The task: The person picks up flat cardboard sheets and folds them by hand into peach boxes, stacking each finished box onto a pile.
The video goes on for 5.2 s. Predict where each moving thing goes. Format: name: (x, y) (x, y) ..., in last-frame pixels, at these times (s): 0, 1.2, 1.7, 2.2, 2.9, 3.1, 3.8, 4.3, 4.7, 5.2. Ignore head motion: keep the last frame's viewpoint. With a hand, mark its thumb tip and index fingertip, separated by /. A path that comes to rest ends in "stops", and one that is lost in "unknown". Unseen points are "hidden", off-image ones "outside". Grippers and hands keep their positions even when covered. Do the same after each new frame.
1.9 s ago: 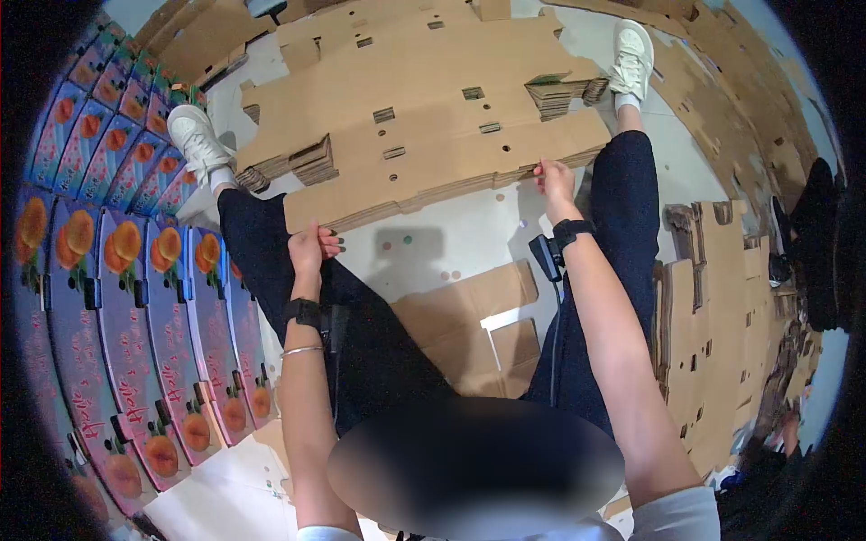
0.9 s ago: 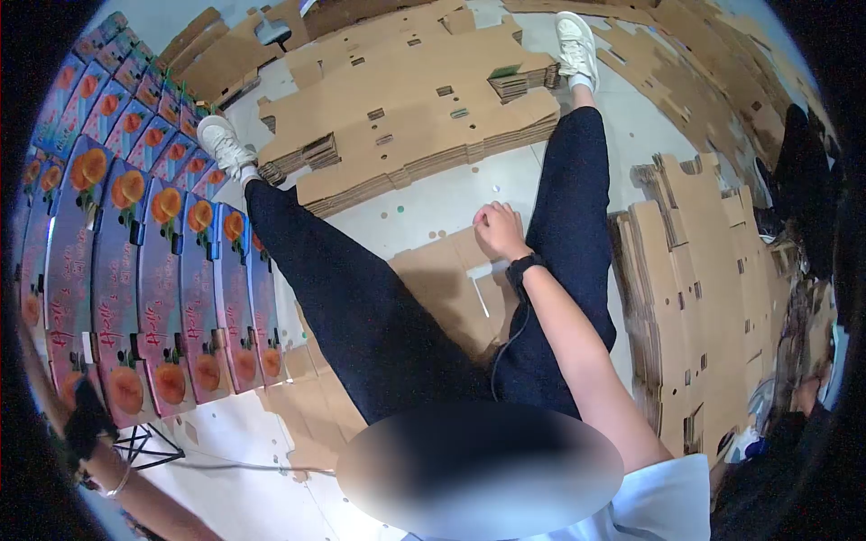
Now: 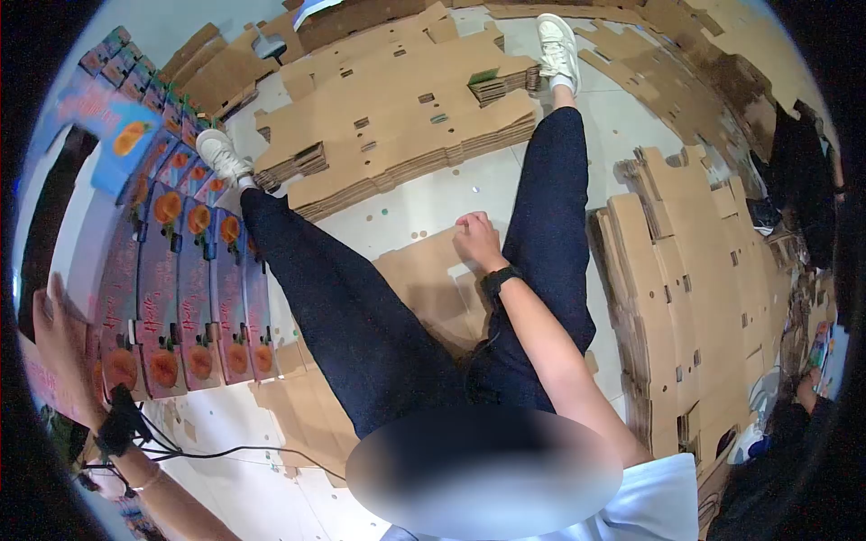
colorful printed peach box: (70, 243) (322, 246) (354, 255) (364, 255) (355, 248) (353, 245) (356, 242) (331, 251) (334, 251) (342, 254)
left hand: (56, 293)/(45, 280) (293, 268)/(282, 281) (326, 264)/(312, 271) (337, 265)/(321, 273) (323, 269)/(319, 280) (333, 278)/(329, 281) (333, 295)/(329, 282) (335, 296)/(328, 274) (338, 293)/(329, 291) (341, 298)/(331, 294)
right hand: (457, 233)/(459, 224) (384, 249)/(375, 223) (414, 316)/(403, 293) (420, 331)/(414, 317) (440, 290)/(434, 274) (467, 244)/(449, 237) (421, 278)/(368, 242) (393, 243)/(372, 228) (345, 281)/(370, 282) (350, 307)/(383, 298)

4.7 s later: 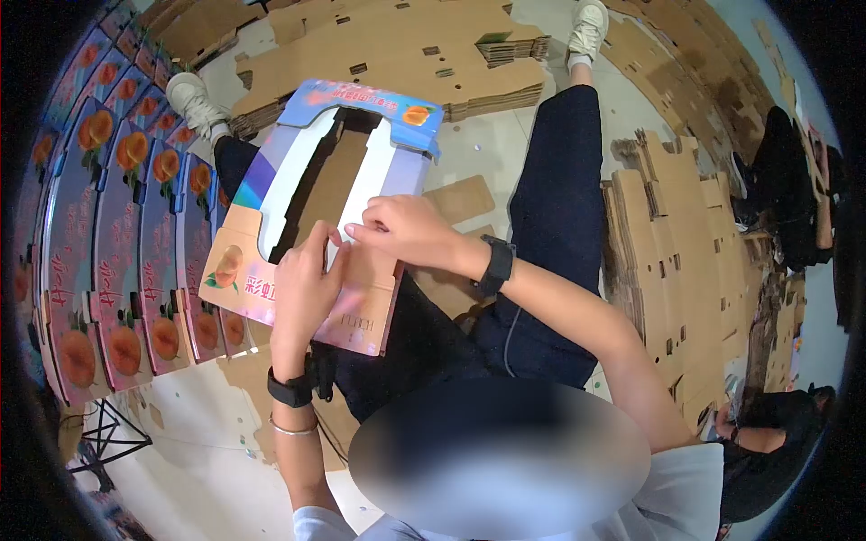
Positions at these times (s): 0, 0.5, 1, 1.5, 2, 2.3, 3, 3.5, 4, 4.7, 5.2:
colorful printed peach box: (327, 200) (337, 204) (341, 206) (340, 206) (337, 199) (319, 195) (329, 197) (331, 196) (322, 224) (356, 212) (347, 198)
left hand: (343, 245)/(331, 244) (347, 252)/(335, 247) (348, 252)/(333, 252) (345, 251)/(334, 254) (304, 249)/(293, 280) (304, 239)/(294, 274) (231, 249)/(225, 240) (233, 259)/(223, 249) (240, 264)/(233, 248) (338, 209)/(335, 204) (322, 197)/(315, 212)
right hand: (353, 231)/(379, 234) (358, 262)/(394, 253) (371, 273)/(396, 265) (362, 265)/(395, 263) (374, 256)/(365, 245) (355, 341)/(337, 333) (319, 341)/(297, 260) (340, 334)/(303, 272) (427, 295)/(365, 268) (353, 297)/(364, 260) (383, 308)/(369, 274)

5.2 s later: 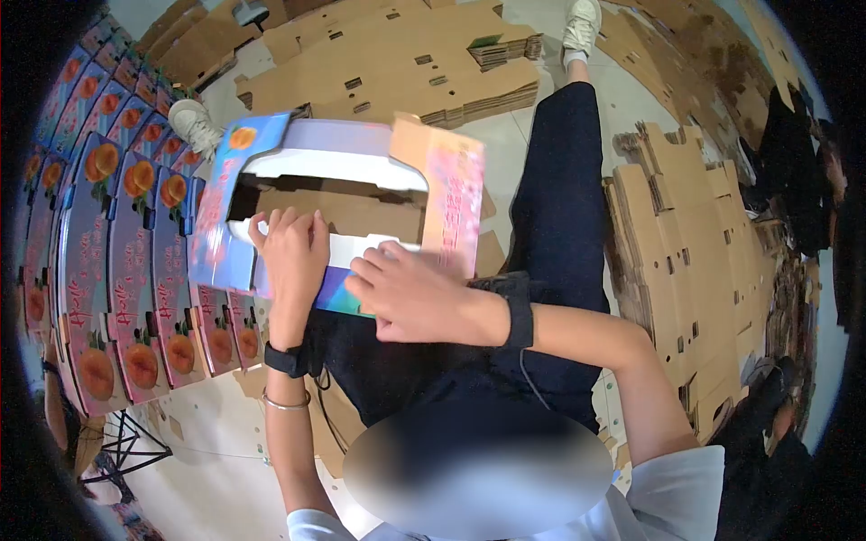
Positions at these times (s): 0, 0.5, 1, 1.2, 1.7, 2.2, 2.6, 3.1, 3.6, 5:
colorful printed peach box: (341, 216) (341, 232) (343, 236) (348, 236) (354, 234) (356, 231) (342, 193) (337, 211) (335, 213) (366, 227)
left hand: (318, 216)/(312, 231) (349, 238)/(335, 248) (352, 242)/(338, 251) (349, 242)/(336, 252) (313, 232)/(309, 231) (306, 252)/(296, 253) (345, 263)/(326, 240) (375, 257)/(356, 231) (375, 243)/(358, 250) (366, 271)/(355, 284)
right hand: (381, 320)/(365, 288) (432, 276)/(421, 265) (434, 287)/(429, 280) (432, 295)/(429, 286) (435, 289)/(405, 253) (424, 287)/(373, 228) (436, 188)/(399, 160) (382, 221)/(394, 218) (385, 220)/(401, 229) (393, 189)/(409, 192)

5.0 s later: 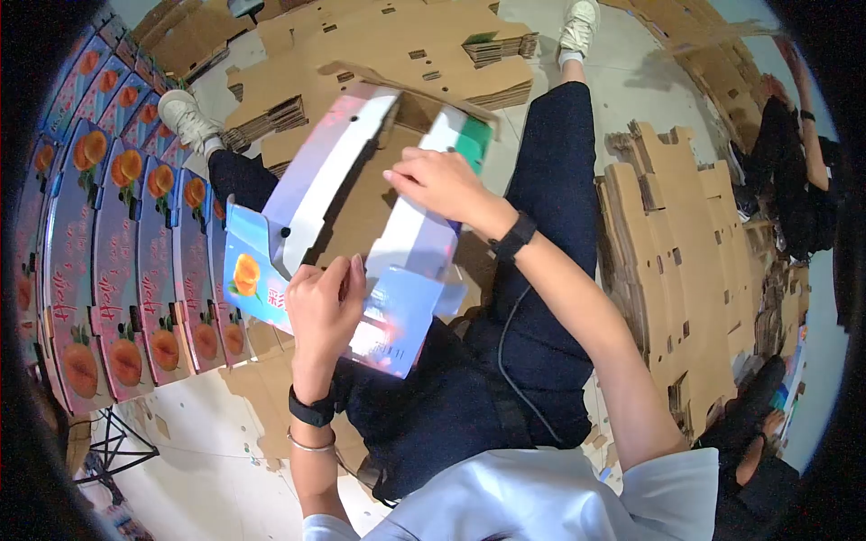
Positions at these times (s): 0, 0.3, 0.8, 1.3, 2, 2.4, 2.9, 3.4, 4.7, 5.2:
colorful printed peach box: (359, 219) (370, 217) (357, 230) (356, 234) (353, 224) (357, 217) (356, 218) (359, 213) (400, 181) (405, 169)
left hand: (358, 263)/(346, 277) (326, 277)/(323, 287) (174, 316)/(208, 314) (164, 329)/(200, 323) (172, 347)/(204, 327) (183, 341)/(216, 329) (179, 347)/(209, 332) (184, 372)/(194, 342) (333, 319)/(321, 308) (341, 278)/(342, 267)
right hand: (387, 180)/(402, 184) (416, 164)/(438, 182) (441, 204)/(465, 207) (449, 339)/(454, 313) (503, 192)/(503, 184) (517, 146)/(521, 130) (506, 146)/(512, 160) (516, 128)/(510, 148) (614, 130)/(601, 143) (577, 170)/(573, 165)

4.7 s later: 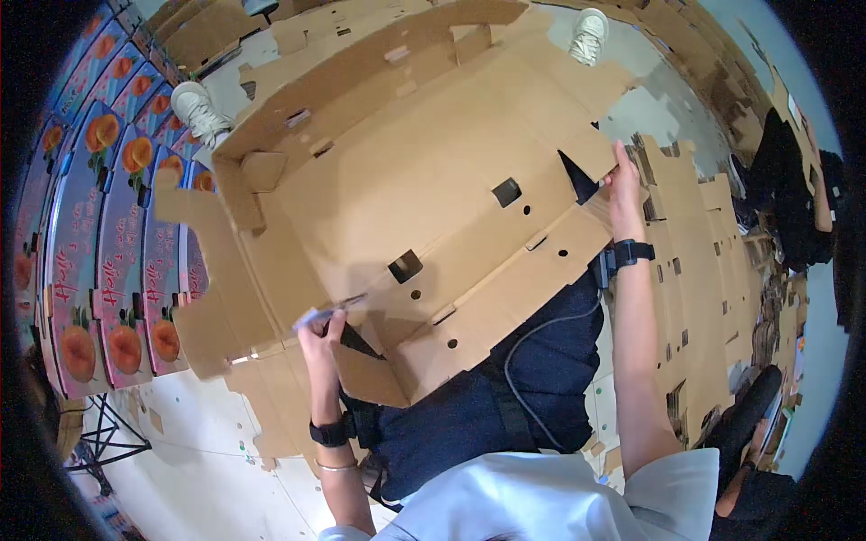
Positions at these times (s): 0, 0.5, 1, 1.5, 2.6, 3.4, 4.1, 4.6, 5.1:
colorful printed peach box: (413, 183) (417, 171) (413, 171) (412, 165) (417, 171) (383, 17) (378, 55) (376, 89) (400, 80)
left hand: (341, 316)/(328, 305) (350, 275)/(351, 265) (337, 272)/(344, 267) (336, 272)/(342, 265) (330, 267)/(331, 264) (237, 91)/(245, 94) (265, 163)/(250, 152) (264, 147)/(261, 144) (288, 161)/(275, 167)
right hand: (620, 141)/(607, 153) (583, 179)/(579, 174) (551, 178)/(560, 182) (558, 168)/(563, 173) (566, 190)/(571, 193) (537, 15)/(547, 14) (489, 125)/(491, 128) (498, 93)/(491, 97) (472, 164)/(470, 170)

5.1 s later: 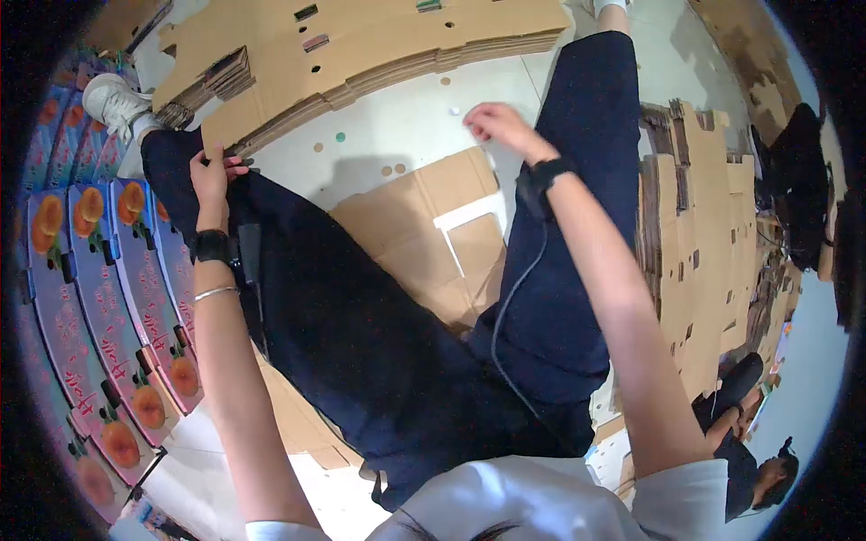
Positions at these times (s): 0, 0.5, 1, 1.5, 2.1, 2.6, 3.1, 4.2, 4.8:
colorful printed peach box: (57, 345) (57, 345) (57, 345) (57, 345) (57, 345) hidden (103, 279) (36, 256) (358, 130)
left hand: (221, 141)/(210, 147) (248, 139)/(263, 139) (250, 137)/(256, 134) (48, 218)/(45, 195) unknown
right hand: (469, 117)/(465, 123) (458, 152)/(455, 156) (453, 146)/(454, 149) (448, 160)/(451, 154) (453, 164)/(461, 165) (458, 174)/(461, 165) (461, 192)/(464, 162) (441, 220)/(428, 209) (578, 276)/(561, 252)

